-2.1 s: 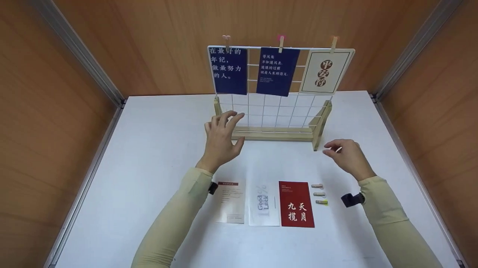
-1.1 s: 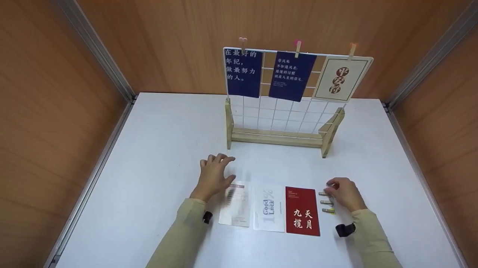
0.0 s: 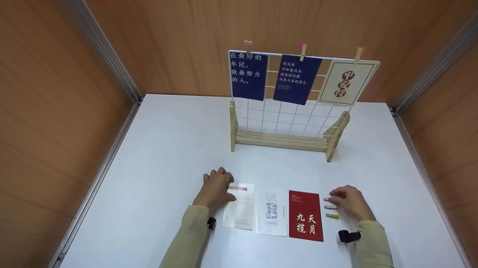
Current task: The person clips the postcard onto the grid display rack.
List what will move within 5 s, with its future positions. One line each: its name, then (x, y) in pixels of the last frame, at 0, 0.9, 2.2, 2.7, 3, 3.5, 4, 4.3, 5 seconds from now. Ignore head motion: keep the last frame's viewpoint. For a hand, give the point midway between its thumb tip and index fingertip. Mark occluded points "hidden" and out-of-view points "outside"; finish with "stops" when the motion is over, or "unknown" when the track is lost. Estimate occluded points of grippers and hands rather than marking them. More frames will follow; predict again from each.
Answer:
white postcard with red header: (239, 206) (239, 206) (241, 184) (243, 173) (247, 165) (252, 153) (249, 138) (248, 127) (247, 123)
wooden clip with pink decoration: (329, 199) (333, 192) (326, 192) (319, 180) (309, 171) (290, 159) (290, 164) (289, 165) (285, 165)
left hand: (232, 190) (232, 190) (232, 164) (234, 155) (237, 148) (241, 141) (239, 128) (237, 118) (236, 111)
right hand: (327, 196) (332, 193) (327, 192) (320, 178) (309, 167) (290, 158) (289, 163) (288, 164) (285, 162)

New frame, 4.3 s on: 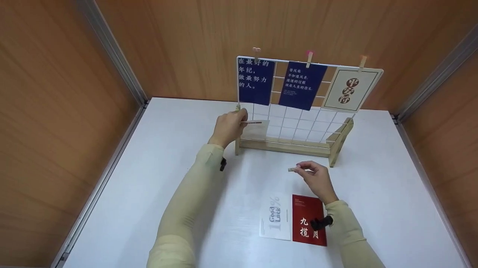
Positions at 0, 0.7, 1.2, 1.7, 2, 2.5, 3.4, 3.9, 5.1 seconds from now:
wooden clip with pink decoration: (294, 169) (290, 168) (282, 142) (265, 116) (260, 113) (256, 112) stops
right hand: (293, 168) (289, 166) (279, 141) (263, 117) (257, 113) (254, 112) (253, 111) (252, 110) (279, 122)

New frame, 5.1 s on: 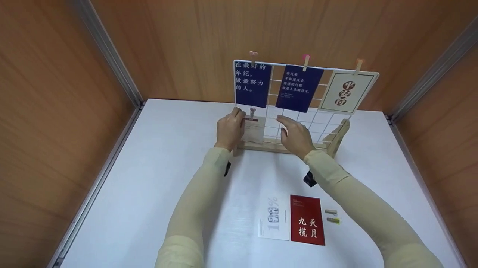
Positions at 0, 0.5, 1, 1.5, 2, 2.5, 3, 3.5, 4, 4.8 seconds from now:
white Good Luck postcard: (274, 215) (274, 215) (274, 215) (274, 215) (274, 215) (274, 215) (274, 218) (274, 217) (271, 212) (279, 182)
wooden clip with pale decoration: (331, 211) (331, 211) (331, 211) (331, 211) (331, 211) (331, 211) (331, 212) (342, 205) (342, 208) (341, 209)
left hand: (241, 117) (241, 119) (245, 126) (260, 144) (269, 170) (275, 196) (272, 201) (270, 202) (265, 193) (272, 167)
right hand: (276, 124) (290, 132) (308, 139) (324, 161) (330, 187) (329, 210) (328, 213) (339, 207) stops

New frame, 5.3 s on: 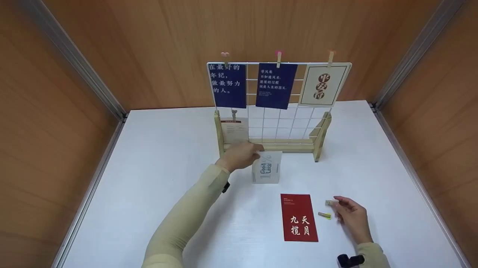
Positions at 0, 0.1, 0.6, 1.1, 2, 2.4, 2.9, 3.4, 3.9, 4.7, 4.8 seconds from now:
white Good Luck postcard: (267, 167) (266, 164) (266, 147) (267, 134) (265, 130) stops
wooden clip with pale decoration: (330, 203) (330, 202) (330, 202) (331, 203) (330, 202) (330, 198) (300, 145) (276, 120) (269, 117) (265, 114) (265, 114)
left hand: (258, 155) (259, 152) (259, 140) (258, 128) (256, 119) stops
right hand: (330, 200) (330, 200) (330, 200) (331, 200) (331, 200) (330, 194) (298, 141) (271, 119) (264, 116) stops

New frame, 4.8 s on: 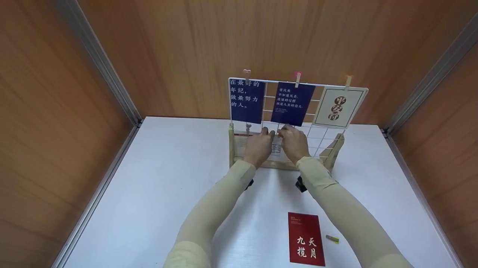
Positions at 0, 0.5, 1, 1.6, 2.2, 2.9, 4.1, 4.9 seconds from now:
wooden clip with yellow decoration: (332, 239) (332, 239) (332, 239) (332, 239) (332, 239) (332, 239) hidden (328, 224)
left hand: (269, 136) (268, 135) (269, 135) (275, 136) (287, 147) (307, 196) (296, 219) (298, 212)
right hand: (276, 134) (276, 132) (280, 133) (294, 138) (319, 139) (329, 190) (325, 234) (324, 225)

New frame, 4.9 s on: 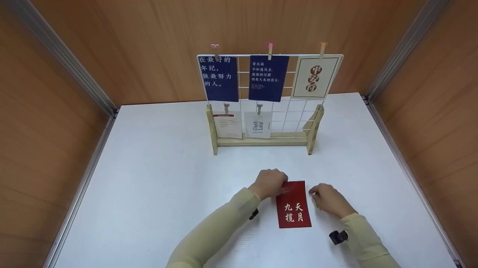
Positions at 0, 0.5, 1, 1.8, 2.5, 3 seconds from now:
red postcard with Chinese characters: (293, 205) (293, 202) (293, 201) (293, 197) (292, 190) (292, 182)
wooden clip with yellow decoration: (312, 194) (310, 195) (312, 184) (312, 184) (320, 176) (321, 173)
left hand: (283, 187) (284, 184) (284, 184) (286, 180) (285, 174) (286, 168)
right hand: (308, 196) (308, 190) (313, 183) (312, 183) (318, 171) (319, 171)

